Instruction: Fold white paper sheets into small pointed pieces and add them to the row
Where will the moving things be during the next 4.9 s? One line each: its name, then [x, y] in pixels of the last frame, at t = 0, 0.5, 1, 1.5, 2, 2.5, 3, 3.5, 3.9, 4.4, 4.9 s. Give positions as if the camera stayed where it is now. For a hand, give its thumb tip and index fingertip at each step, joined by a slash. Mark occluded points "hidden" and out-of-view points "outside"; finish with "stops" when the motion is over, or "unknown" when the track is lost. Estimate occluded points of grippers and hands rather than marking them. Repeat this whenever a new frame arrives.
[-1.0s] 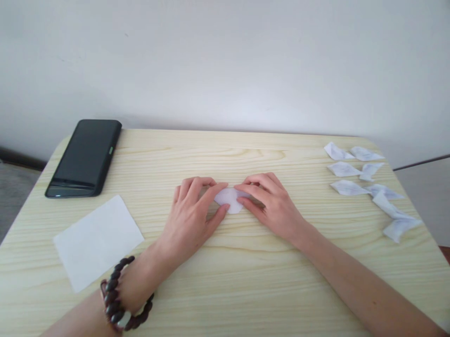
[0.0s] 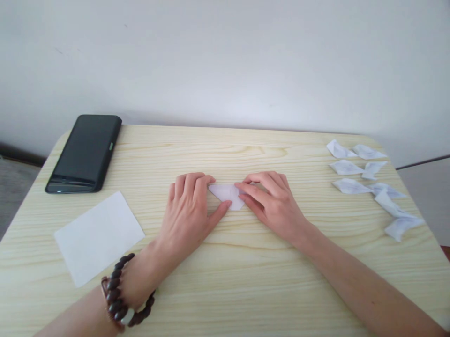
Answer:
left hand: [225, 200]/[214, 182] [226, 201]/[208, 185] [225, 200]/[211, 189] [226, 202]/[228, 188] [227, 204]/[229, 194] [225, 205]/[232, 192] [224, 198]/[222, 181] [224, 197]/[222, 178] [225, 202]/[219, 190] [232, 191]/[229, 181] [234, 193]/[234, 190]
right hand: [243, 196]/[236, 188] [244, 195]/[239, 188] [244, 196]/[238, 188] [243, 197]/[235, 193] [247, 202]/[239, 196] [264, 205]/[255, 197] [246, 193]/[245, 187] [245, 192]/[242, 191] [246, 203]/[248, 198] [246, 199]/[239, 193] [246, 195]/[245, 200]

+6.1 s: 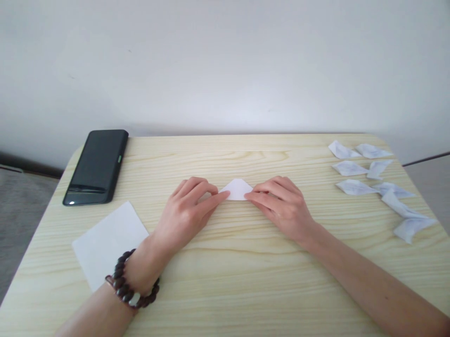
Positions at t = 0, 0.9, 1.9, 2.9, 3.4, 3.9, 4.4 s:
folded white paper piece: [237, 191] [237, 200] [234, 193] stops
right hand: [254, 198]/[245, 200] [252, 202]/[250, 199] [249, 200]/[248, 203] [251, 193]/[241, 188] [254, 193]/[240, 196] [262, 193]/[246, 200] [264, 193]/[249, 190]

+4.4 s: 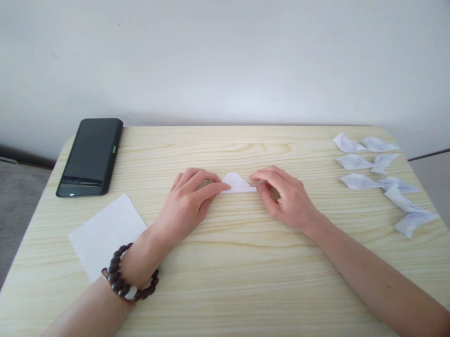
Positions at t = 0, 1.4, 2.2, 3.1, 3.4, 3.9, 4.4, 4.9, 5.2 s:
folded white paper piece: [236, 184] [235, 188] [238, 200] [241, 214] [242, 210] [239, 220] [240, 223] [239, 226] [230, 216]
left hand: [215, 191]/[230, 188] [228, 199]/[228, 195] [229, 204]/[233, 202] [233, 210]/[230, 219] [232, 210]/[212, 230] [237, 227]/[230, 231] [232, 211]/[211, 229] [230, 220]/[220, 232] [223, 208]/[207, 228]
right hand: [265, 187]/[250, 183] [250, 199]/[242, 191] [251, 205]/[244, 202] [250, 206]/[250, 212] [252, 204]/[252, 207] [244, 213]/[246, 214] [251, 220]/[283, 218] [249, 221]/[276, 223] [253, 210]/[282, 216]

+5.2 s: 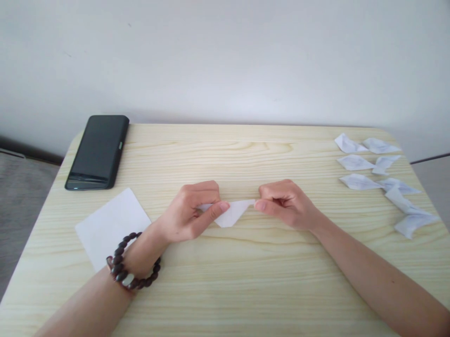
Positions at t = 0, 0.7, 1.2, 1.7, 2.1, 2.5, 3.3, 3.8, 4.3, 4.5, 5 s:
folded white paper piece: [231, 212] [236, 200] [237, 201] [224, 196] [224, 198] [227, 204] [223, 206] [233, 204] [228, 185] [231, 187] [224, 192]
left hand: [225, 203]/[209, 222] [228, 204]/[230, 200] [231, 209]/[237, 199] [230, 199]/[234, 189] [232, 198]/[235, 196] [236, 207]/[243, 200] [235, 206]/[244, 202] [232, 204]/[242, 203] [226, 190]/[221, 179] [224, 190]/[222, 191] [231, 197]/[232, 187]
right hand: [253, 206]/[282, 213] [254, 196]/[252, 194] [259, 187]/[256, 186] [249, 200]/[249, 198] [251, 202]/[254, 198] [250, 203]/[247, 198] [249, 200]/[248, 195] [247, 201]/[247, 202] [257, 191]/[253, 190] [258, 190]/[254, 189] [249, 195]/[254, 185]

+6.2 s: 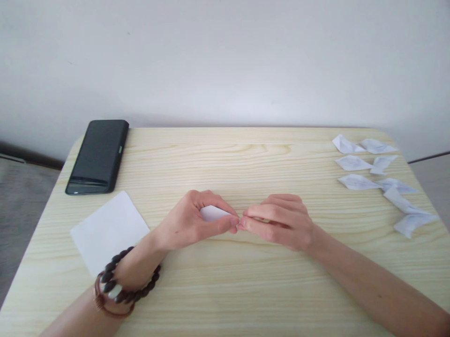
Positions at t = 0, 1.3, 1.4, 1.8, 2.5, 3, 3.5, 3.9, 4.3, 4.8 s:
folded white paper piece: [215, 213] [220, 216] [220, 216] [240, 190] [245, 201] [248, 202] [253, 203] [252, 203] [255, 207] [264, 205]
left hand: [237, 220]/[239, 226] [239, 216]/[241, 220] [241, 216]/[243, 220] [235, 204]/[234, 203] [230, 202]/[228, 195] [227, 199]/[230, 199] [231, 201]/[228, 197] [232, 201]/[232, 197] [233, 208]/[237, 208] [234, 210]/[237, 211]
right hand: [248, 226]/[244, 230] [250, 215]/[254, 228] [251, 215]/[255, 228] [263, 197]/[261, 202] [249, 209]/[247, 207] [251, 209]/[248, 209] [248, 206]/[245, 201] [249, 206]/[249, 207] stops

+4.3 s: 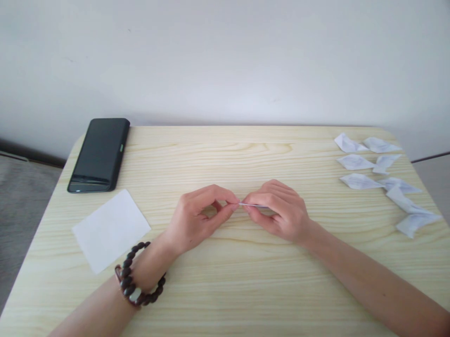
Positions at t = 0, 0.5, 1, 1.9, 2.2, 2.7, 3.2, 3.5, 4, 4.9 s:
folded white paper piece: [256, 206] [265, 204] [254, 206] [253, 172] [252, 171] [254, 174] [253, 175] [252, 175] [246, 167] [241, 164]
left hand: [234, 206]/[238, 207] [235, 208]/[238, 209] [234, 199]/[240, 204] [238, 179]/[236, 184] [238, 179]/[236, 186] [237, 181]/[235, 190] [235, 187]/[230, 195] [237, 188]/[231, 193] [234, 180]/[222, 188] [226, 168]/[215, 175]
right hand: [249, 208]/[247, 210] [250, 207]/[249, 207] [243, 206]/[243, 207] [235, 178]/[237, 175] [234, 177]/[236, 175] [235, 179]/[238, 177] [235, 183]/[236, 181] [235, 182]/[235, 177] [242, 172]/[238, 154] [244, 167]/[245, 157]

